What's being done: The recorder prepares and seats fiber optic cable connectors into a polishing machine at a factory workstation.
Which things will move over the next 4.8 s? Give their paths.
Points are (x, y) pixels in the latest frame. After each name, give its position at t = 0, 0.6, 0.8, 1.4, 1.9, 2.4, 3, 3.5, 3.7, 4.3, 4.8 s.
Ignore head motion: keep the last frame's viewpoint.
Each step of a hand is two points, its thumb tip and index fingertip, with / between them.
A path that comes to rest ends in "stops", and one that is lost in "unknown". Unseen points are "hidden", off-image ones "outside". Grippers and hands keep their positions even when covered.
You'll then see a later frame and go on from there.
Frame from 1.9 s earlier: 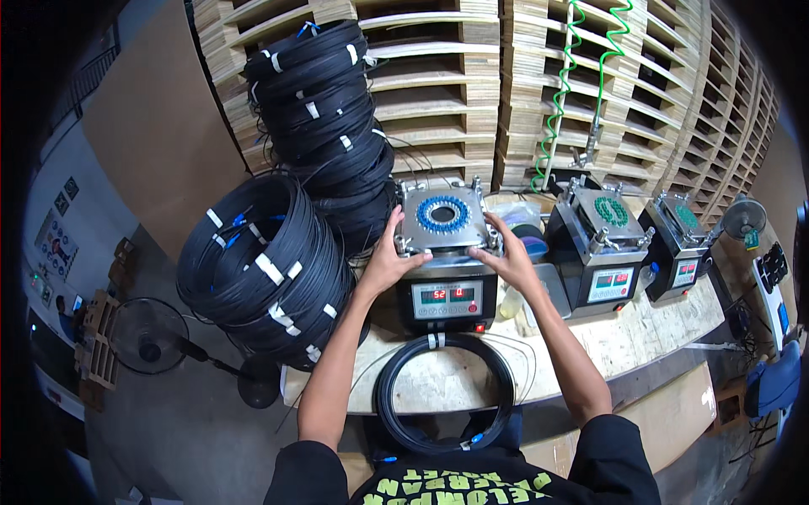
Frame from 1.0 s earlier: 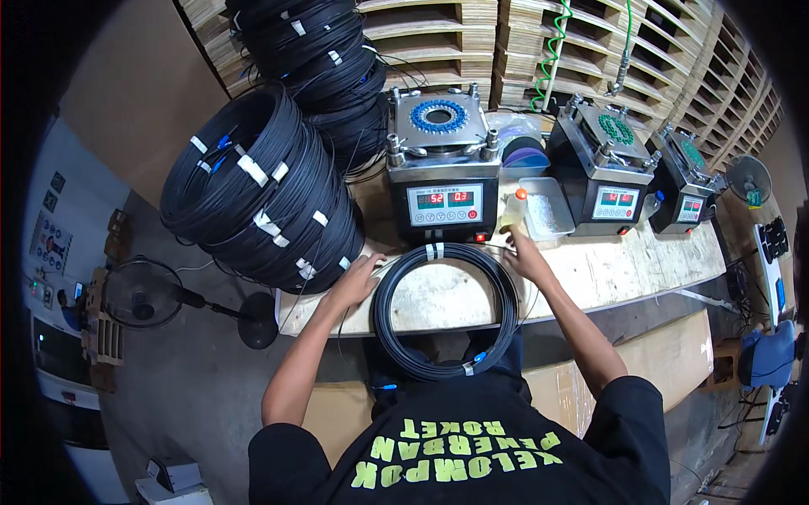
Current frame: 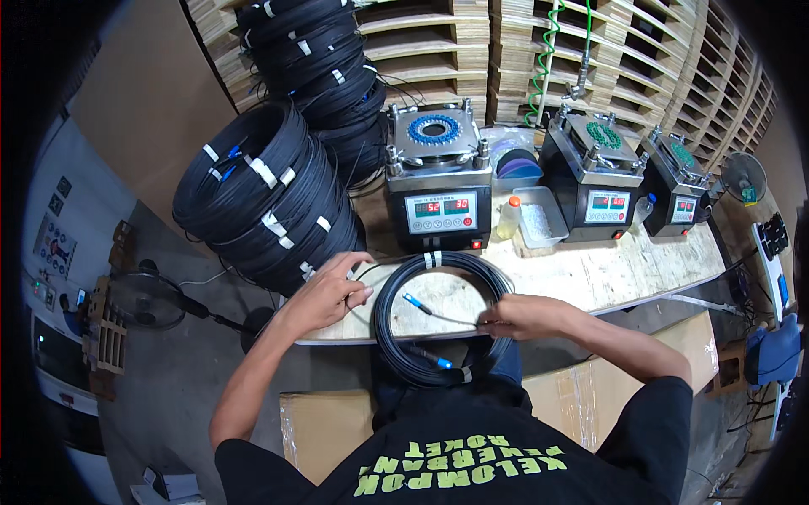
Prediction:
black fiber cable coil with blue connectors: (444, 318) (442, 313) (441, 304) (442, 302) (441, 296) (441, 287) (442, 283) (444, 289) (443, 287) (454, 293) (460, 294)
left hand: (377, 292)/(367, 288) (451, 276)/(432, 269) (461, 298)/(440, 258) (459, 248)/(469, 241) (454, 255)/(458, 250) (460, 268)/(455, 261) (464, 260)/(472, 263) (458, 269)/(460, 263) (461, 279)/(463, 272) (450, 282)/(457, 279) (448, 279)/(453, 280)
right hand: (494, 330)/(497, 326) (466, 245)/(450, 238) (473, 251)/(453, 258) (453, 288)/(437, 296) (464, 273)/(455, 268) (456, 255)/(450, 243) (463, 255)/(451, 248) (460, 267)/(457, 250) (461, 271)/(458, 253) (500, 247)/(491, 233) (531, 238)/(532, 231)

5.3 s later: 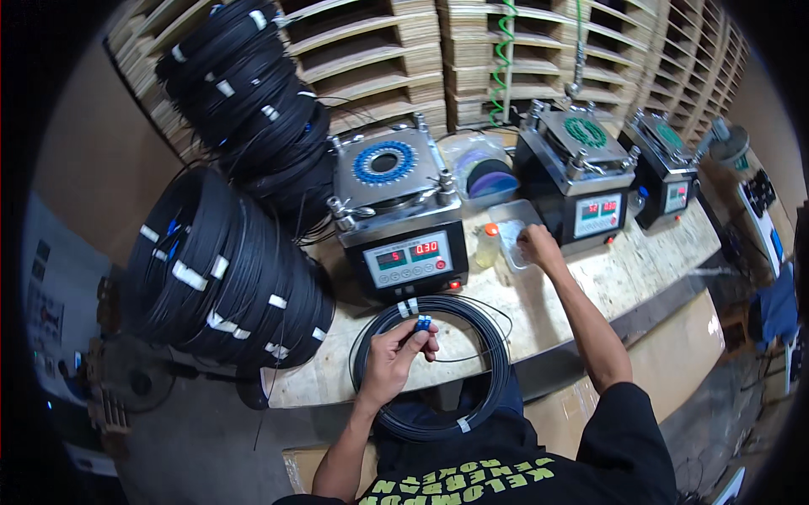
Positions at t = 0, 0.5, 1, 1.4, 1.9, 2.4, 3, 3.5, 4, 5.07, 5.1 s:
left hand: (429, 332)/(439, 332) (429, 331)/(439, 333) (444, 333)/(455, 323) (446, 331)/(456, 319) (447, 333)/(457, 321) (426, 345)/(437, 340) (418, 332)/(431, 330) (438, 330)/(450, 325) (440, 331)/(449, 330) unknown
right hand: (524, 242)/(524, 239) (499, 260)/(493, 255) (458, 309)/(453, 298) (461, 311)/(455, 300) (461, 321)/(454, 313) (522, 245)/(517, 232) (529, 238)/(526, 232) (455, 300)/(449, 291) (448, 311)/(442, 300) (440, 315)/(431, 294) (440, 316)/(431, 294)

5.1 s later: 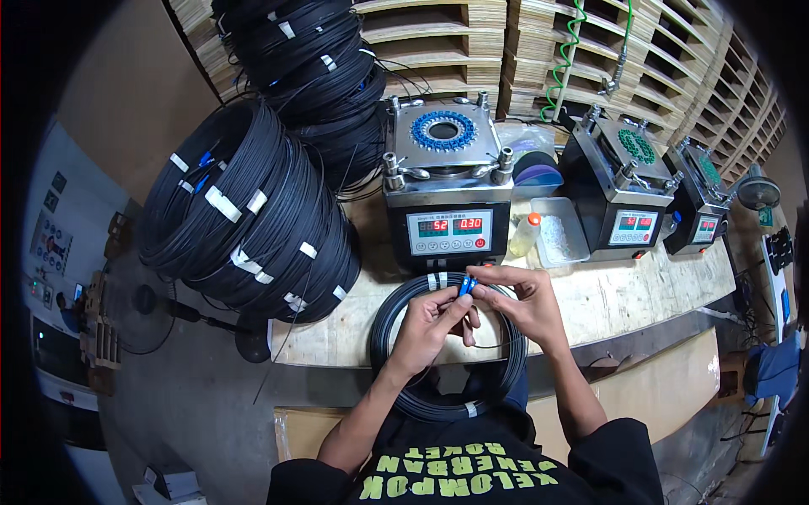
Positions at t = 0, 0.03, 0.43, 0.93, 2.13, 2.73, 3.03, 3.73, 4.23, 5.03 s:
black fiber cable coil with blue connectors: (447, 346) (447, 346) (445, 349) (448, 350) (447, 346) (448, 347) (448, 347) (450, 362) (178, 370) (212, 168)
right hand: (481, 291)/(475, 269) (481, 291)/(475, 269) (486, 291)/(484, 265) (466, 341)/(461, 339) (473, 377)/(474, 351) (486, 394)/(471, 384) (494, 407)/(475, 395) (508, 405)/(489, 383) unknown

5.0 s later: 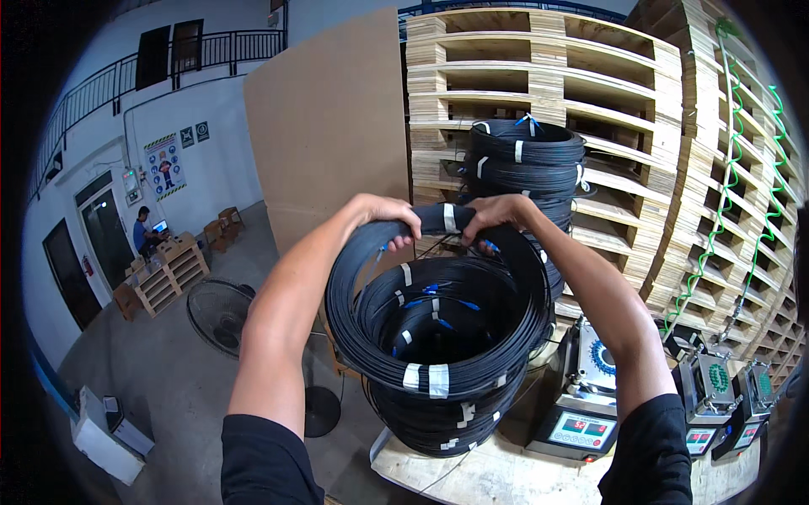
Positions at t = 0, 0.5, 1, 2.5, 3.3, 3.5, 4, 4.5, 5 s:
black fiber cable coil with blue connectors: (437, 299) (444, 313) (441, 313) (439, 290) (440, 286) (440, 286) (441, 285) (423, 289) (423, 289)
left hand: (424, 235)/(416, 237) (427, 262)/(429, 246) (426, 269)/(426, 257) (338, 254)/(377, 253) (351, 261)/(367, 267) (351, 261)/(369, 264) (369, 244)/(379, 246) (360, 256)/(364, 242) (621, 308)/(618, 305)
right hand: (470, 246)/(467, 239) (471, 263)/(461, 237) (470, 273)/(473, 245) (547, 242)/(515, 246) (533, 252)/(515, 243) (536, 256)/(518, 245) (524, 250)/(519, 241) (517, 258)/(515, 241) (688, 346)/(677, 327)

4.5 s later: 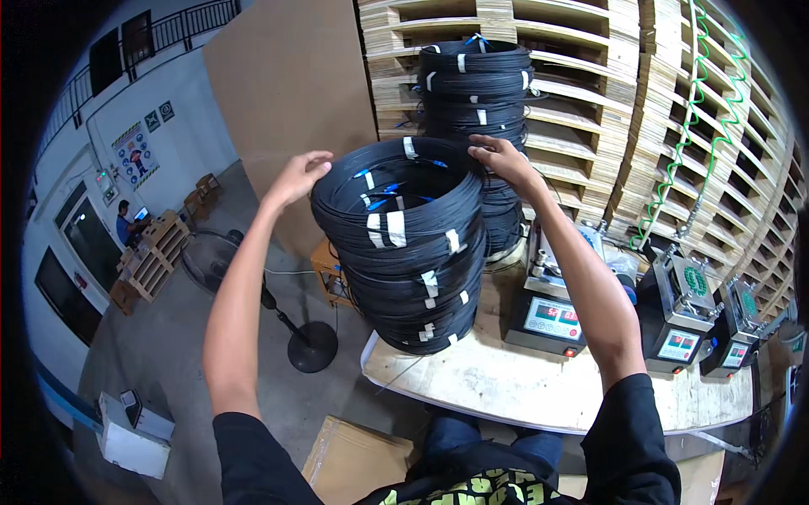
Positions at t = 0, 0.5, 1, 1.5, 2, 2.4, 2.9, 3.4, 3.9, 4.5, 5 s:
black fiber cable coil with blue connectors: hidden hidden (762, 337) (762, 337) (738, 347) (737, 344) (771, 328) (794, 335) (756, 340) (737, 334) (729, 337)
left hand: (333, 164)/(336, 154) (567, 178)/(568, 179) (712, 281)/(710, 285) (764, 278)/(762, 280) (765, 271)/(763, 271) (769, 274)/(766, 273) (796, 305)/(796, 299) unknown
right hand: (473, 150)/(473, 138) (649, 224)/(636, 206) (746, 346)/(742, 338) (771, 374)/(767, 374) (749, 364)/(749, 374) (750, 364)/(757, 364) (786, 332)/(794, 328) unknown

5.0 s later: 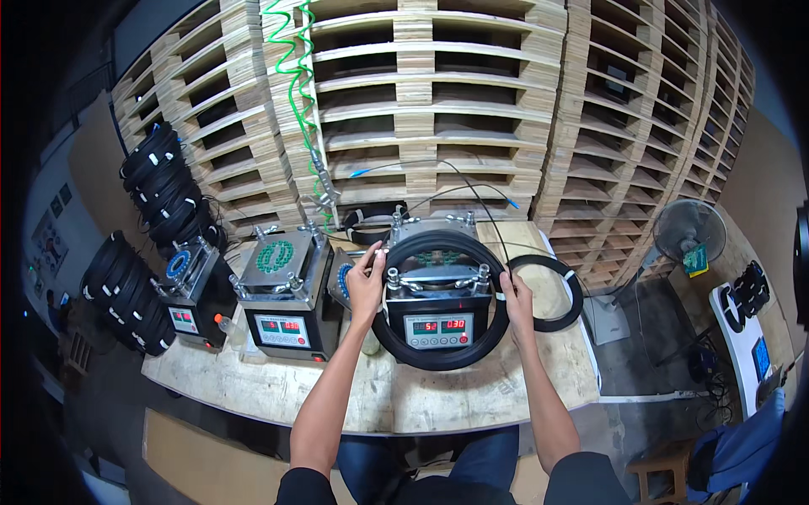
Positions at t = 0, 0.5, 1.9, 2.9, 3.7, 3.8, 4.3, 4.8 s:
left hand: (386, 251)/(382, 243) (430, 158)/(429, 153) (322, 243)/(356, 241) (468, 350)/(460, 334) (467, 339)/(467, 329) (466, 338)/(465, 328) (437, 313)/(435, 310) (465, 332)/(477, 315)
right hand: (506, 275)/(501, 271) (435, 148)/(446, 138) (569, 223)/(570, 203) (472, 316)/(461, 304) (469, 343)/(464, 324) (469, 343)/(463, 327) (457, 334)/(450, 329) (473, 338)/(460, 339)

